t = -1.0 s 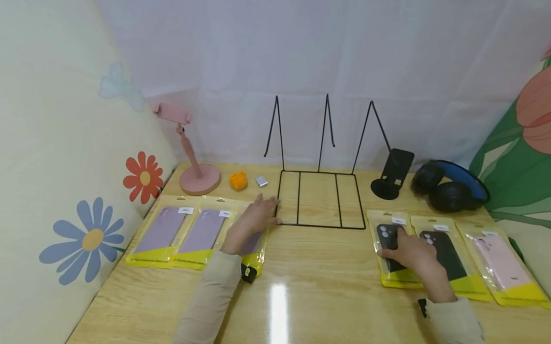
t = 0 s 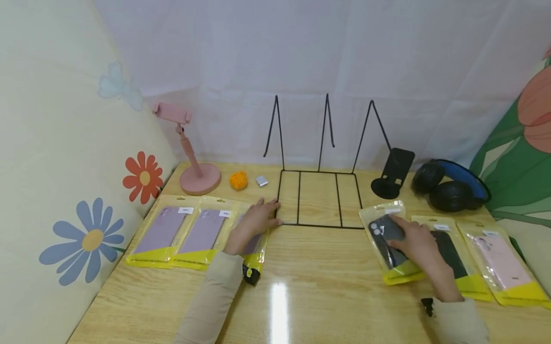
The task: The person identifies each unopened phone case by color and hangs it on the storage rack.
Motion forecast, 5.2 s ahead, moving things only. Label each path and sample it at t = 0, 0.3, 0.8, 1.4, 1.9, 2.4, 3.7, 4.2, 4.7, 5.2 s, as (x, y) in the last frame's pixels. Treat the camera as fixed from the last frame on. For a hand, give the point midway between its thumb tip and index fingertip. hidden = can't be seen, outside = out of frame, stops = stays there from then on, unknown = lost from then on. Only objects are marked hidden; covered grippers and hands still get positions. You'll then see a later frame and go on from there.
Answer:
black phone case in yellow pouch: (390, 243) (385, 237) (351, 205) (337, 187) (329, 166) (326, 142) (322, 129) stops
black phone case in yellow pouch: (449, 256) (449, 256) (449, 256) (449, 256) (449, 256) (449, 256) (449, 256) (444, 257) (440, 259) (438, 258)
right hand: (368, 228) (362, 223) (344, 206) (330, 186) (323, 165) (318, 142) (405, 225) unknown

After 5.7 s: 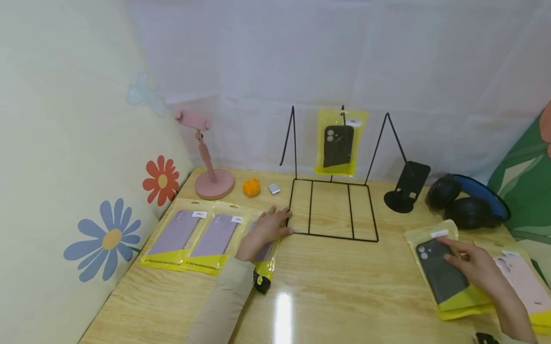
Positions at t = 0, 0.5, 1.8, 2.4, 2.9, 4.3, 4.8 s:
black phone case in yellow pouch: (444, 270) (394, 244) (349, 203) (342, 172) (338, 158) stops
right hand: (417, 242) (376, 228) (338, 189) (331, 165) (329, 154) unknown

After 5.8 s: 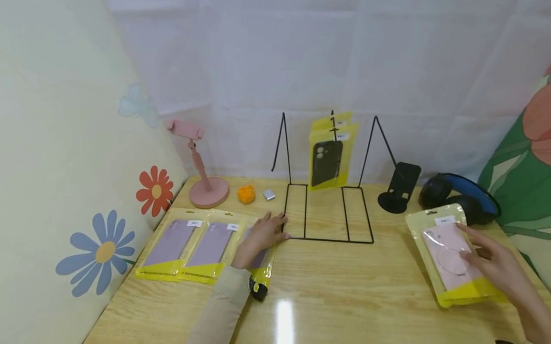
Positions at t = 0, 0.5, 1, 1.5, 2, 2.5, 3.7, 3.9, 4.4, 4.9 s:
pink phone case in yellow pouch: (449, 254) (415, 238) (409, 224) (400, 215) (386, 188) (376, 167) (372, 159) stops
right hand: (435, 233) (408, 234) (403, 221) (394, 212) (378, 184) (367, 164) (358, 217) (350, 228) (347, 229) (345, 231)

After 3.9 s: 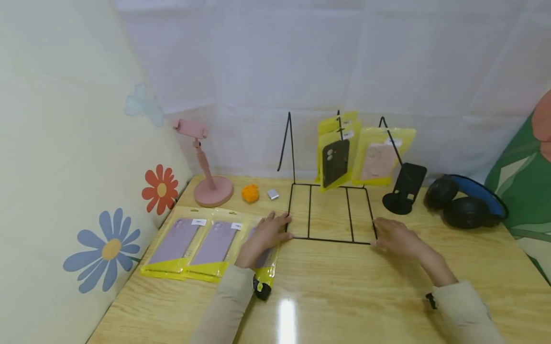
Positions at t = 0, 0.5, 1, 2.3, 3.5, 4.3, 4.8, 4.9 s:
purple phone case in yellow pouch: (175, 242) (175, 242) (175, 242) (175, 242) (178, 240) (204, 209) (261, 214) (265, 214)

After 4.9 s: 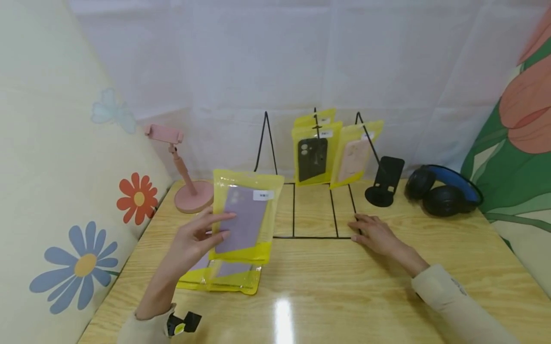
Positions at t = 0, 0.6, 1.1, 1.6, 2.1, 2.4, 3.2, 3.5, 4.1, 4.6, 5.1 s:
purple phone case in yellow pouch: (244, 217) (250, 210) (251, 201) (258, 177) (263, 161) (264, 154) (268, 151) stops
purple phone case in yellow pouch: (198, 265) (198, 265) (198, 265) (198, 265) (198, 265) (198, 265) (198, 265) (196, 256) (193, 256) (178, 243) (196, 231)
left hand: (215, 226) (222, 217) (224, 206) (232, 181) (238, 166) (237, 160) (200, 224) (193, 243) (184, 246) (164, 226) (176, 219)

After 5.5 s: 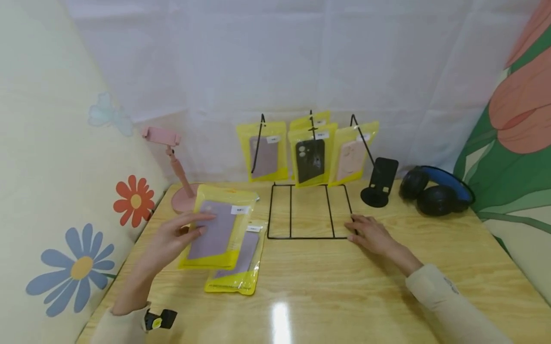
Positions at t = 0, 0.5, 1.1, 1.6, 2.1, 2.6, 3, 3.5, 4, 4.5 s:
purple phone case in yellow pouch: (215, 228) (242, 217) (248, 212) (249, 210) (254, 195) (259, 168) (264, 163) stops
left hand: (194, 222) (215, 213) (220, 207) (222, 205) (228, 190) (235, 167) (237, 164) (224, 194) (227, 243) (220, 245)

